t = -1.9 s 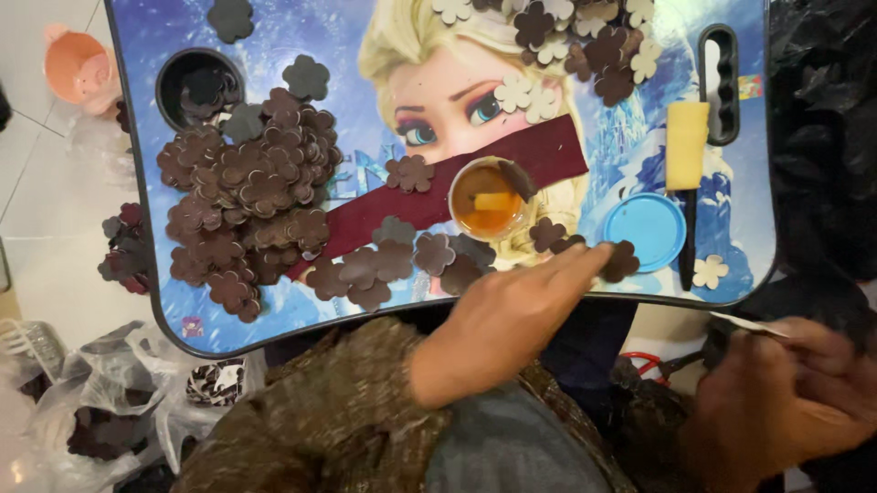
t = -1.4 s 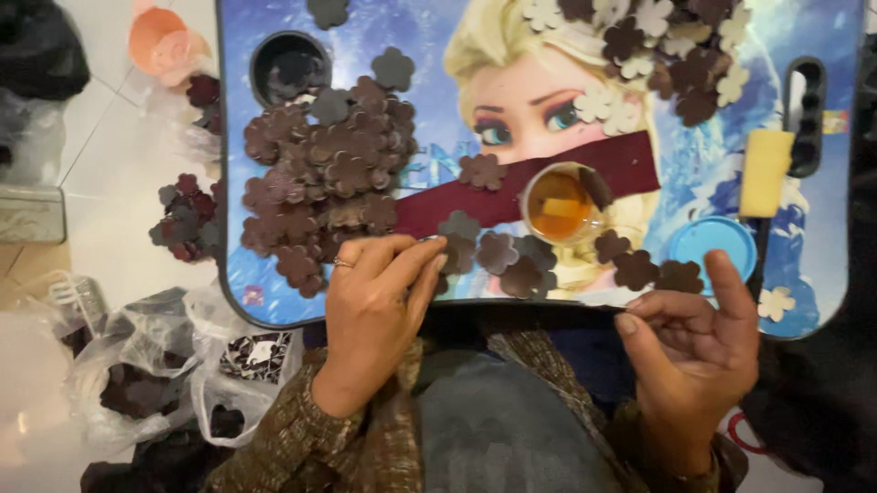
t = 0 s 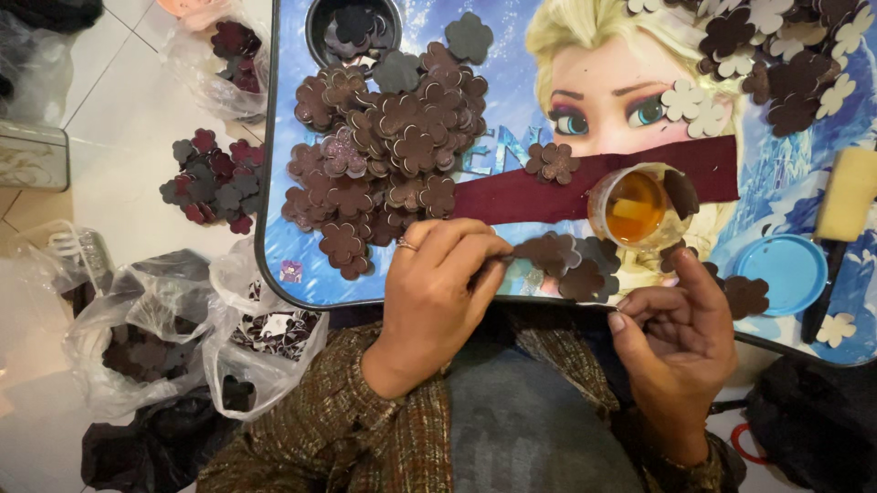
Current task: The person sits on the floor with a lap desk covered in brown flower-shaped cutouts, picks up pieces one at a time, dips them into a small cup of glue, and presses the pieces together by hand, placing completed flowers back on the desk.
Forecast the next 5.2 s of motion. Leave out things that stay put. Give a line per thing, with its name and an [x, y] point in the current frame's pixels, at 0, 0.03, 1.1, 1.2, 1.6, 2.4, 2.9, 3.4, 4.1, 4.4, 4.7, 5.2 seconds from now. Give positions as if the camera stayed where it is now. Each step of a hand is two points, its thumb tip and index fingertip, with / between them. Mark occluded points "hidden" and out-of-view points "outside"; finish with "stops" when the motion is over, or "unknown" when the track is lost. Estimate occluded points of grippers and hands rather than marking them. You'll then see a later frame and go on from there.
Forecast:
small brown flower cutout with white back: [592, 307] [592, 307] [511, 310] [509, 310] [525, 319] [536, 289] [530, 281] [531, 278] [517, 273] [529, 278] stops
larger brown flower cutout: hidden hidden hidden hidden [493, 267] [524, 287] [525, 281] [528, 278] [517, 272] [529, 276] stops
left hand: [501, 262]/[503, 249] [499, 260]/[501, 247] [475, 280]/[488, 265] [479, 278]/[492, 257] [481, 264]/[497, 240] [497, 265]/[536, 262] [491, 262]/[532, 257] [498, 268]/[532, 256] [510, 281]/[520, 244] [510, 287]/[509, 241] stops
right hand: [616, 314]/[684, 251] [616, 314]/[684, 251] [529, 305]/[524, 202] [531, 303]/[524, 203] [545, 318]/[558, 200] [561, 291]/[594, 177] [560, 279]/[608, 181] [555, 277]/[614, 181] [556, 287]/[593, 200] [547, 288]/[585, 204] stops

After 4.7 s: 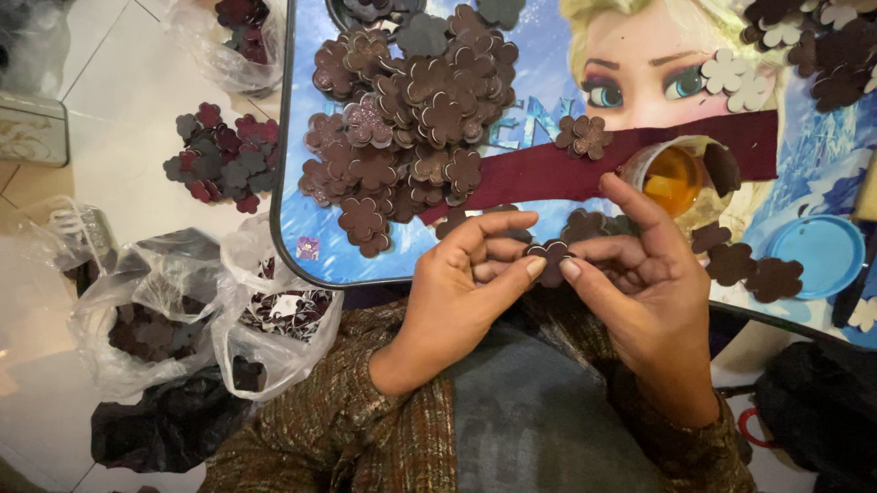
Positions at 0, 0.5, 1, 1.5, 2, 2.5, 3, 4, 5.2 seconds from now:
left hand: [533, 265]/[531, 219] [533, 267]/[530, 217] [532, 268]/[534, 215] [526, 257]/[530, 209] [543, 274]/[536, 208] [539, 277]/[535, 206] [535, 263]/[533, 218] [447, 138]/[406, 77] [175, 323]/[197, 322]
right hand: [572, 267]/[612, 183] [571, 265]/[612, 182] [570, 264]/[612, 178] [581, 258]/[627, 175] [577, 262]/[622, 177] [569, 264]/[616, 176] [598, 253]/[637, 166] [652, 279]/[709, 187] [723, 271]/[781, 240]

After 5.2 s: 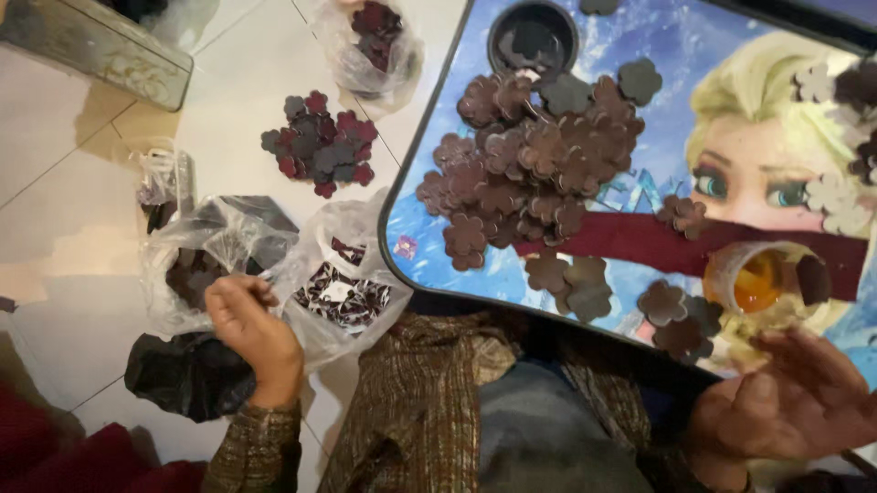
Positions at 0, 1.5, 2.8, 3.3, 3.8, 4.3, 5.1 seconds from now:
small batch of dark flower cutouts: [623, 301] [622, 299] [692, 320] [798, 344] [852, 343] [841, 349] outside
left hand: [232, 276]/[249, 281] [263, 228]/[214, 207] [263, 233]/[207, 211] [259, 226]/[218, 208] [258, 214]/[228, 199] [241, 205]/[223, 202] [220, 219]/[208, 206]
right hand: [764, 375]/[828, 361] [573, 328]/[598, 306] [576, 358]/[557, 323] [660, 387]/[651, 358] [762, 387]/[775, 371] [777, 413]/[819, 382] [761, 389]/[876, 407]

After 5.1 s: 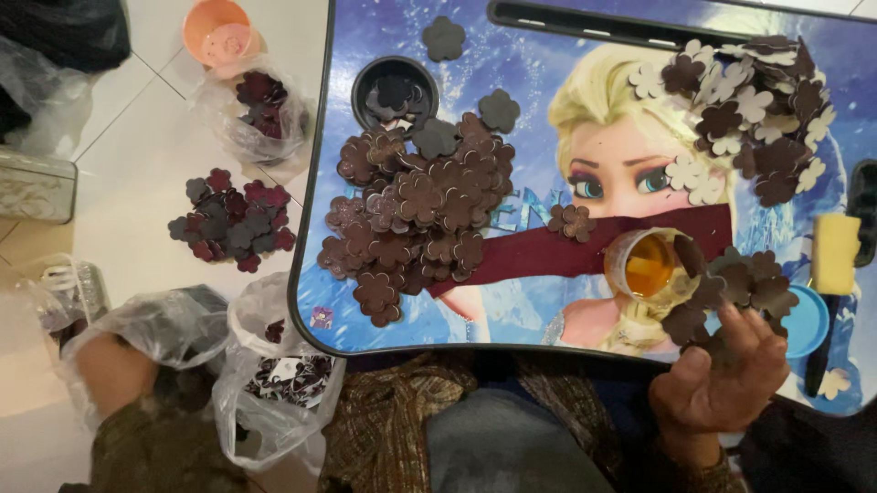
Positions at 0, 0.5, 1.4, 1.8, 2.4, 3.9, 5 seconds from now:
small cluster of layered brown flowers: [571, 222] [571, 222] [571, 222] [571, 222] [570, 199] [649, 164] [649, 164]
handful of brown and grey flower cutouts: hidden [48, 409] [509, 330] [532, 298] [522, 304] [571, 204] [571, 204]
single dark brown flower cutout: hidden [154, 266] [162, 218] stops
left hand: [150, 323]/[133, 312] [83, 388]/[76, 359] [440, 355]/[503, 313] [472, 314]/[534, 275] [464, 327]/[524, 286] [557, 298]/[532, 200] [567, 281]/[572, 266]
right hand: [698, 350]/[786, 342] [695, 343]/[785, 337] [619, 275]/[791, 220] [613, 292]/[738, 208] [560, 219]/[524, 143] [667, 193]/[687, 105] [623, 312]/[661, 275]

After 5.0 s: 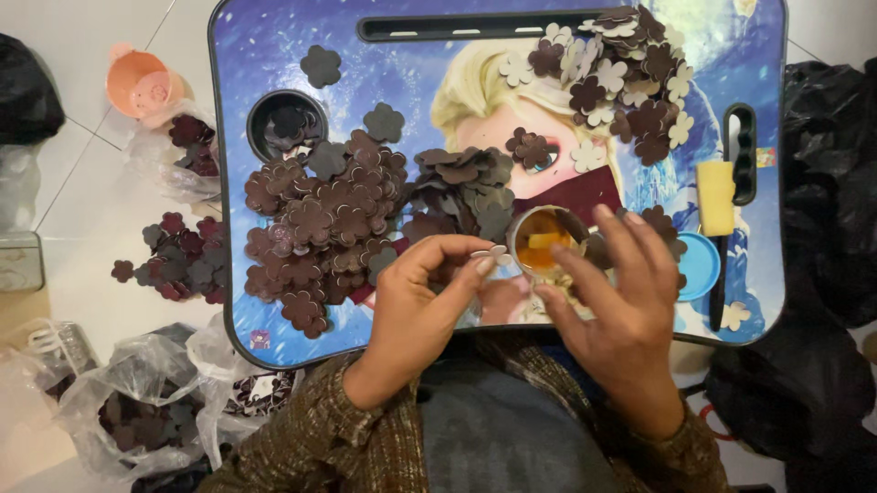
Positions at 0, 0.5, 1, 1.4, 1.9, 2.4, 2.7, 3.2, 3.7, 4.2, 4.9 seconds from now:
small brown flower cutout with white back: [491, 255] [475, 262] [483, 261] [509, 278] [514, 292] [513, 290] [509, 339] [490, 369] [503, 353] [505, 352] [469, 337]
left hand: [484, 264]/[489, 249] [466, 271]/[476, 253] [470, 267]/[475, 234] [489, 283]/[494, 241] [496, 291]/[499, 242] [492, 290]/[492, 240] [485, 330]/[496, 294] [470, 357]/[459, 347] [423, 281]/[405, 270] [431, 235]/[426, 221] [423, 292]/[430, 271]
right hand: [542, 284]/[564, 244] [519, 278]/[543, 240] [528, 297]/[561, 278] [558, 332]/[547, 299] [553, 312]/[524, 286] [566, 319]/[546, 294] [533, 337]/[553, 305] [512, 374]/[526, 323] [522, 357]/[536, 306] [523, 353]/[540, 302] [489, 339]/[484, 279]

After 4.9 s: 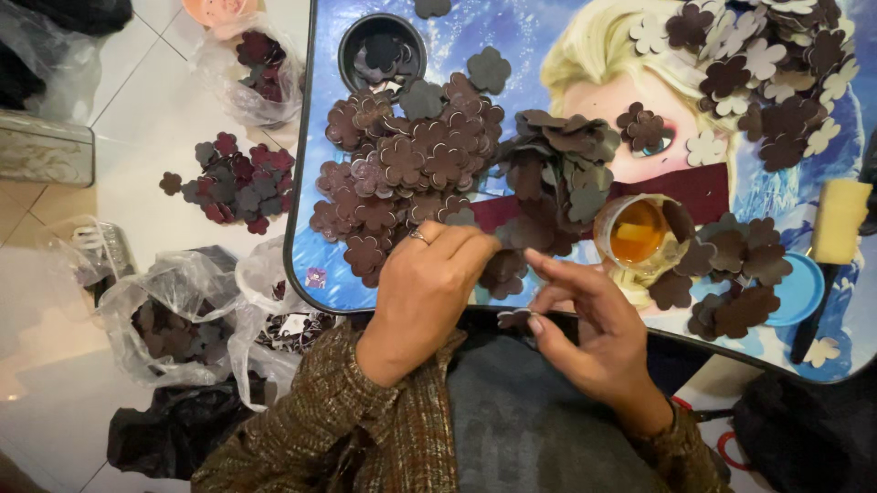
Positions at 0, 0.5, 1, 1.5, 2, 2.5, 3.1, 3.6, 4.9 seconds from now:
small brown flower cutout with white back: [517, 319] [518, 307] [588, 301] [554, 293] [548, 289] [544, 286] [549, 289] [556, 289] [549, 296]
larger brown flower cutout: hidden [497, 262] [534, 282] [548, 291] [546, 287] [542, 285] [548, 287] [556, 288] [549, 295]
left hand: [481, 263]/[494, 244] [475, 256]/[473, 242] [514, 271]/[539, 244] [509, 264]/[547, 252] [511, 262]/[547, 248] [534, 290]/[538, 236] [544, 298]/[543, 231] stops
right hand: [535, 325]/[547, 263] [535, 310]/[548, 240] [618, 300]/[664, 227] [587, 297]/[629, 227] [576, 290]/[629, 223] [580, 291]/[631, 227] [577, 299]/[620, 229] [577, 302]/[614, 232] [569, 304]/[600, 231]

